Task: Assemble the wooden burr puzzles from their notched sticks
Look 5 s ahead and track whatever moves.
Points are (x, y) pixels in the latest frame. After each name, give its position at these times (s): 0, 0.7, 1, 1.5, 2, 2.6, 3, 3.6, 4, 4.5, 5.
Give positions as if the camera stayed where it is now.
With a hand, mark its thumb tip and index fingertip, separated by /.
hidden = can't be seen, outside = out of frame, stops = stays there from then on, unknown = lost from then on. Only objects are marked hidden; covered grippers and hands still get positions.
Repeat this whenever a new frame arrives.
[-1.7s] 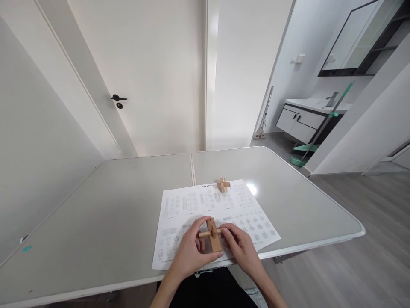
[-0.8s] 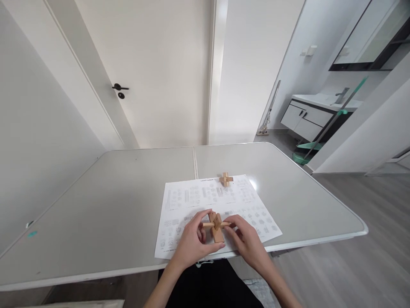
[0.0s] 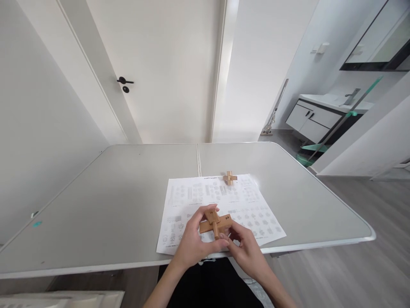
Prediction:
dark flat wooden piece with side notch: (215, 228) (216, 223) (216, 223) (219, 219) (221, 211) (190, 186) (178, 193) (179, 185) stops
dark flat wooden piece with closed slot: (216, 224) (215, 222) (214, 222) (215, 218) (217, 220) (219, 216) (221, 212) (222, 213) (222, 216) (222, 218) (218, 216)
dark flat wooden piece with side notch: (212, 217) (212, 214) (211, 214) (217, 223) (222, 225) (222, 221) (223, 217) (225, 217) (225, 223) (227, 225) (229, 228)
left hand: (227, 242)/(219, 209) (225, 231)/(216, 209) (223, 229)/(217, 209) (221, 226)/(216, 204) (233, 240)/(223, 200) (196, 194)/(184, 176) (184, 200)/(178, 184) (195, 193)/(196, 187) (218, 194)/(234, 207) (221, 200)/(234, 208) (223, 206)/(229, 205)
right hand: (219, 233)/(218, 236) (217, 233)/(215, 238) (218, 232)/(218, 240) (220, 234)/(217, 243) (225, 237)/(225, 245) (227, 230)/(227, 240) (229, 225)/(228, 235) (230, 225)/(230, 236) (230, 230)/(227, 238) (233, 231)/(230, 242) (237, 237)/(235, 246)

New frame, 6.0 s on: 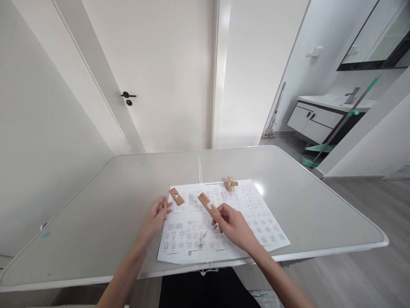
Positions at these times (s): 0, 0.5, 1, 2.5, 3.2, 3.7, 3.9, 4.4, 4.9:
dark flat wooden piece with side notch: (177, 197) (177, 197) (177, 197) (182, 189) (176, 189) stops
dark flat wooden piece with closed slot: (165, 209) (166, 205) (169, 199) hidden (169, 194) stops
dark flat wooden piece with side notch: (209, 206) (188, 193) (184, 194) (185, 190) (182, 186) stops
light notched wooden stick: (231, 184) (231, 184) (231, 184) (231, 181) (205, 178) (207, 184) stops
light notched wooden stick: (231, 184) (231, 184) (231, 184) (231, 181) (205, 178) (207, 184) stops
light notched wooden stick: (231, 184) (231, 184) (231, 184) (231, 181) (205, 178) (207, 184) stops
left hand: (167, 204)/(167, 198) (171, 197)/(169, 196) (168, 200)/(169, 199) (190, 192)/(184, 178) (208, 186)/(207, 177) (210, 190)/(212, 182) (210, 189)/(212, 181) (214, 193)/(210, 180) (213, 194)/(209, 179)
right hand: (212, 212)/(217, 220) (189, 196)/(194, 200) (185, 195)/(189, 197) (229, 184)/(232, 178) (210, 178)/(213, 184) (209, 192)/(210, 199) (208, 193)/(212, 200) (208, 193)/(214, 193) (212, 183)/(209, 188)

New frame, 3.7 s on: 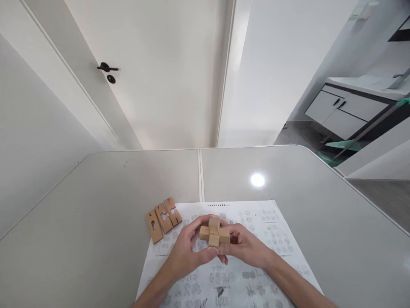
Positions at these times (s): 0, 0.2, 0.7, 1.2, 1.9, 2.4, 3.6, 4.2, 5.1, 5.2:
light notched wooden stick: (215, 234) (214, 234) (214, 228) (212, 228) (214, 238) (214, 233) (211, 228) (214, 224) (221, 221) (220, 221)
light notched wooden stick: (215, 234) (214, 234) (214, 230) (212, 230) (214, 239) (213, 235) (211, 230) (210, 226) (216, 226) (215, 228)
light notched wooden stick: (215, 232) (214, 232) (213, 226) (212, 228) (212, 237) (211, 233) (207, 229) (209, 224) (216, 225) (216, 227)
left hand: (220, 253)/(221, 221) (220, 252)/(221, 222) (226, 248)/(217, 212) (222, 245)/(215, 213) (229, 269)/(222, 223) (230, 253)/(215, 217) (225, 244)/(214, 216) (214, 228)/(221, 220) (210, 225)/(211, 214) (215, 233)/(214, 221)
right hand: (217, 252)/(217, 256) (215, 253)/(221, 260) (214, 237)/(223, 236) (223, 226)/(216, 230) (214, 248)/(218, 255) (219, 239)/(214, 246) (217, 238)/(219, 250) (211, 243)/(221, 232) (215, 236)/(224, 237) (215, 237)/(225, 239)

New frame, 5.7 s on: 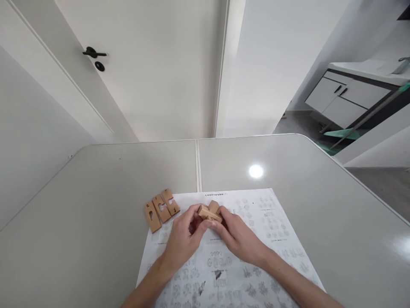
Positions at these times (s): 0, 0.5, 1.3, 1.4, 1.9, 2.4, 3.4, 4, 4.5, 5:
light notched wooden stick: (209, 215) (209, 209) (204, 217) (206, 220) (211, 227) (213, 232) (214, 235) (216, 240) (216, 240) (211, 242)
light notched wooden stick: (210, 214) (207, 213) (207, 216) (208, 218) (213, 226) (215, 232) (216, 236) (219, 241) (219, 243) (214, 242)
left hand: (210, 219)/(208, 214) (212, 222)/(209, 221) (201, 208)/(208, 211) (203, 209)/(210, 214) (210, 218)/(212, 222) (209, 221)/(211, 226) (210, 223)/(202, 235) (211, 228)/(203, 245) (211, 230)/(203, 247) (209, 225)/(194, 240)
right hand: (212, 220)/(218, 228) (215, 213)/(218, 226) (221, 208)/(218, 203) (224, 208)/(217, 203) (219, 214)/(218, 219) (222, 214)/(222, 224) (220, 214)/(223, 226) (218, 218)/(226, 232) (218, 220)/(223, 233) (216, 223)/(216, 231)

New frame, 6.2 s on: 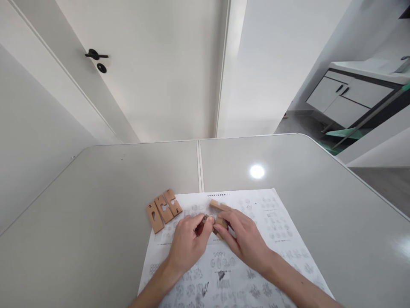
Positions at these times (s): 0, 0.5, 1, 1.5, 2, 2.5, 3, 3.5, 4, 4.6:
dark flat wooden piece with side notch: (173, 203) (173, 203) (173, 203) (173, 203) (173, 203) (173, 203) (173, 203) (173, 203) (167, 210) (171, 216)
light notched wooden stick: (219, 205) (219, 205) (219, 205) (215, 213) (208, 223) (208, 224) (194, 211) (177, 211) stops
light notched wooden stick: (220, 223) (219, 221) (229, 196) (220, 208) (215, 223) (215, 221) (199, 208) (183, 209) stops
light notched wooden stick: (212, 226) (209, 221) (210, 227) (209, 224) (200, 225) (195, 219) (189, 214) (171, 213) stops
left hand: (211, 217)/(199, 235) (208, 214)/(195, 235) (211, 221)/(195, 239) (206, 216)/(198, 219) (219, 235)/(205, 209) (220, 226)/(213, 205) (200, 207)/(196, 194) (145, 200)/(144, 191) (167, 227)/(157, 198) (173, 226)/(164, 201)
right hand: (218, 226)/(216, 228) (216, 228)/(215, 223) (240, 193)/(237, 195) (225, 207)/(225, 209) (220, 215)/(222, 224) (227, 206)/(225, 214) (227, 208)/(228, 218) (226, 211)/(226, 220) (222, 214)/(223, 223) (220, 215)/(222, 223)

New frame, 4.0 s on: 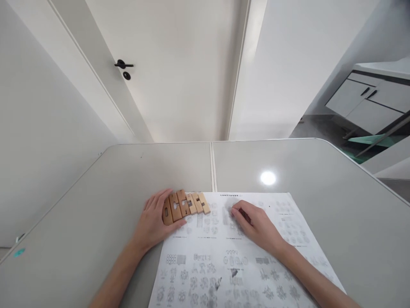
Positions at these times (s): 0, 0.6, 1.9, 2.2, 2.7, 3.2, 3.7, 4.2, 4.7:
dark flat wooden piece with side notch: (175, 206) (181, 206) (248, 215) (222, 211) (231, 205) (237, 195) stops
dark flat wooden piece with closed slot: (167, 211) (173, 211) hidden hidden (214, 208) (217, 205) (219, 201) stops
dark flat wooden piece with side notch: (183, 203) (186, 209) (245, 207) (222, 206) (233, 206) (241, 197) (243, 198) (245, 195) (237, 210)
left hand: (182, 219)/(174, 191) (188, 219)/(181, 195) (253, 218)/(246, 195) (222, 220)/(219, 191) (221, 225)/(217, 192) (221, 217)/(230, 197) (213, 207)/(217, 203) (220, 205)/(226, 203) (222, 212)/(223, 193)
right hand: (236, 211)/(236, 220) (234, 211)/(235, 219) (259, 188)/(255, 196) (246, 195)/(245, 204) (231, 224)/(225, 207) (242, 205)/(242, 204) (243, 202)/(249, 205) (247, 196)/(247, 199) (236, 212)/(237, 212)

